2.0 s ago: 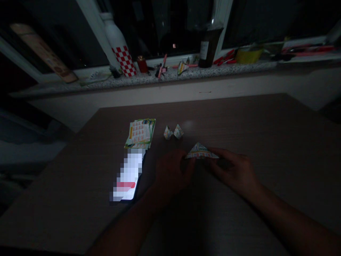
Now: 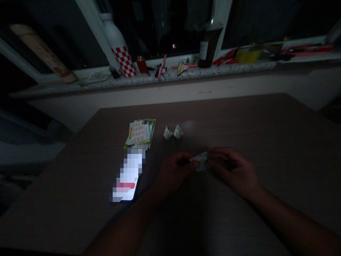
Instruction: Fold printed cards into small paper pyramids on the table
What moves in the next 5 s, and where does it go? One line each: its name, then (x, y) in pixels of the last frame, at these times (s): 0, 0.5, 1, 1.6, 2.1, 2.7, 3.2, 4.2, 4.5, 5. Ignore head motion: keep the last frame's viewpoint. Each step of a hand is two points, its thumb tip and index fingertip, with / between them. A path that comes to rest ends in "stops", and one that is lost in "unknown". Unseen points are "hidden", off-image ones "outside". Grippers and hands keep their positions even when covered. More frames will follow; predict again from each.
folded printed paper card: (200, 161) (208, 169) (211, 169) (206, 170) (203, 174) (203, 174) (203, 174) (204, 171) stops
left hand: (198, 164)/(197, 160) (199, 173)/(200, 174) (204, 182)/(202, 178) (198, 175)/(193, 177) (202, 172)/(201, 165) (199, 168)/(199, 169) (198, 167)/(199, 169) (198, 167)/(196, 167) stops
right hand: (210, 162)/(209, 154) (214, 164)/(211, 164) (217, 163)/(213, 163) (214, 166)/(216, 170) (211, 174)/(212, 176) (209, 172)/(208, 170) (206, 170)/(207, 170) (208, 166)/(208, 166) (205, 169)/(203, 167) (206, 167)/(204, 166)

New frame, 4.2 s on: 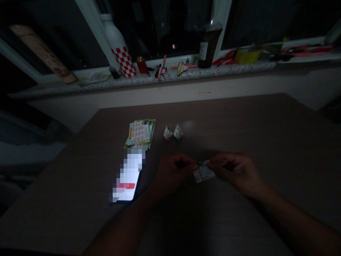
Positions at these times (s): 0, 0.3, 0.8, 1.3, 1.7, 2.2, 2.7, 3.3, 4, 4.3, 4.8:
folded printed paper card: (204, 171) (203, 169) (204, 170) (202, 167) (205, 163) (201, 163) (202, 174) (202, 171) (203, 166) (201, 160) (198, 160)
left hand: (198, 167)/(196, 167) (198, 165)/(195, 166) (199, 168)/(195, 168) (199, 172)/(195, 172) (198, 169)/(196, 160) (194, 165)/(195, 166) (200, 169)/(201, 170) (198, 166)/(196, 168) (199, 166)/(193, 169) (198, 165)/(191, 166) (203, 170)/(195, 167)
right hand: (207, 166)/(208, 166) (205, 168)/(203, 167) (205, 167)/(203, 166) (208, 163)/(205, 161) (210, 161)/(208, 157) (211, 162)/(206, 158) (206, 171)/(204, 170) (206, 168)/(206, 168) (208, 163)/(205, 161) (203, 167)/(203, 167) (206, 165)/(203, 163)

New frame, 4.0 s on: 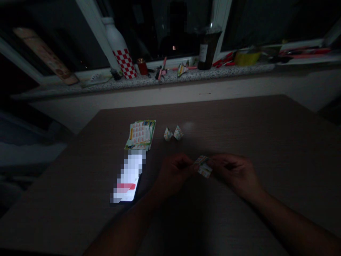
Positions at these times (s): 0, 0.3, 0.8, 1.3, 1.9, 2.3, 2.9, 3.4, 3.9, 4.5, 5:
folded printed paper card: (204, 166) (201, 160) (198, 161) (200, 164) (201, 170) (200, 175) (201, 172) (202, 168) (201, 165) (198, 161) (199, 158)
left hand: (199, 167)/(193, 169) (198, 166)/(191, 167) (203, 171)/(195, 168) (200, 167)/(195, 166) (198, 166)/(199, 167) (199, 166)/(200, 165) (199, 165)/(201, 167) (197, 163)/(198, 168) (203, 169)/(198, 168) (202, 169)/(198, 165) (198, 166)/(193, 152)
right hand: (208, 164)/(205, 162) (203, 168)/(203, 168) (206, 166)/(203, 164) (205, 166)/(203, 167) (205, 166)/(202, 166) (203, 170)/(200, 171) (205, 166)/(202, 168) (206, 165)/(206, 167) (207, 164)/(206, 164) (206, 168)/(205, 158) (209, 167)/(206, 159)

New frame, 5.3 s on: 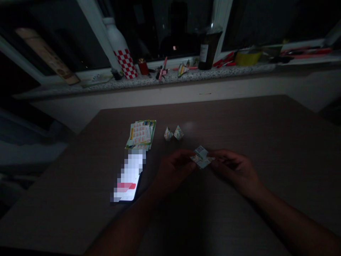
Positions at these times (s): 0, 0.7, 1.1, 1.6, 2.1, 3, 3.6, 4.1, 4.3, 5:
folded printed paper card: (202, 158) (203, 162) (204, 164) (204, 167) (204, 165) (200, 163) (205, 164) (205, 165) (206, 165) (201, 168)
left hand: (196, 165)/(195, 155) (197, 165)/(197, 163) (198, 164)/(197, 165) (198, 164)/(194, 166) (198, 163)/(189, 166) (196, 160)/(184, 160) (203, 167)/(192, 158) (201, 166)/(191, 159) (201, 165)/(189, 162) (203, 172)/(198, 164)
right hand: (211, 164)/(208, 157) (212, 165)/(211, 166) (211, 162)/(214, 167) (210, 163)/(214, 169) (205, 167)/(208, 156) (206, 164)/(207, 153) (206, 165)/(224, 167) (207, 165)/(228, 168) (206, 165)/(227, 167) (206, 167)/(208, 156)

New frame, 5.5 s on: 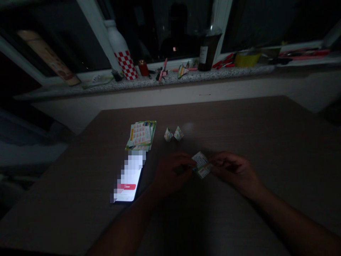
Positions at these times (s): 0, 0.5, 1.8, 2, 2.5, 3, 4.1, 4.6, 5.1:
folded printed paper card: (202, 165) (201, 157) (200, 160) (199, 161) (202, 167) (205, 167) (203, 170) (204, 169) (205, 167)
left hand: (193, 169)/(197, 166) (193, 164)/(195, 163) (195, 161)/(189, 164) (194, 162)/(187, 163) (195, 164)/(192, 164) (199, 169)/(200, 170) (202, 174)/(203, 173) (203, 173)/(204, 168) (198, 172)/(200, 169)
right hand: (210, 170)/(209, 165) (211, 164)/(210, 164) (207, 163)/(211, 162) (207, 164)/(207, 160) (207, 168)/(202, 166) (205, 171)/(202, 171) (203, 175)/(201, 179) (203, 176)/(200, 177) (206, 171)/(203, 171)

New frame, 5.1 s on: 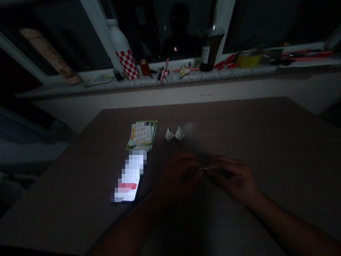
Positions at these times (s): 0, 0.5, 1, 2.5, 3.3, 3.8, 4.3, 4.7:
folded printed paper card: (207, 168) (208, 165) (210, 163) (203, 167) (209, 168) (212, 171) (212, 179) (211, 180)
left hand: (200, 172)/(202, 169) (199, 168)/(201, 167) (198, 165)/(198, 164) (202, 174)/(205, 163) (203, 177)/(208, 160) (210, 180)/(212, 161) (213, 181)/(216, 165) (216, 182)/(216, 167)
right hand: (208, 172)/(205, 171) (209, 169)/(208, 171) (209, 167)/(209, 170) (204, 178)/(194, 165) (207, 167)/(199, 162) (207, 172)/(202, 166) (203, 174)/(202, 171) (202, 172)/(201, 170)

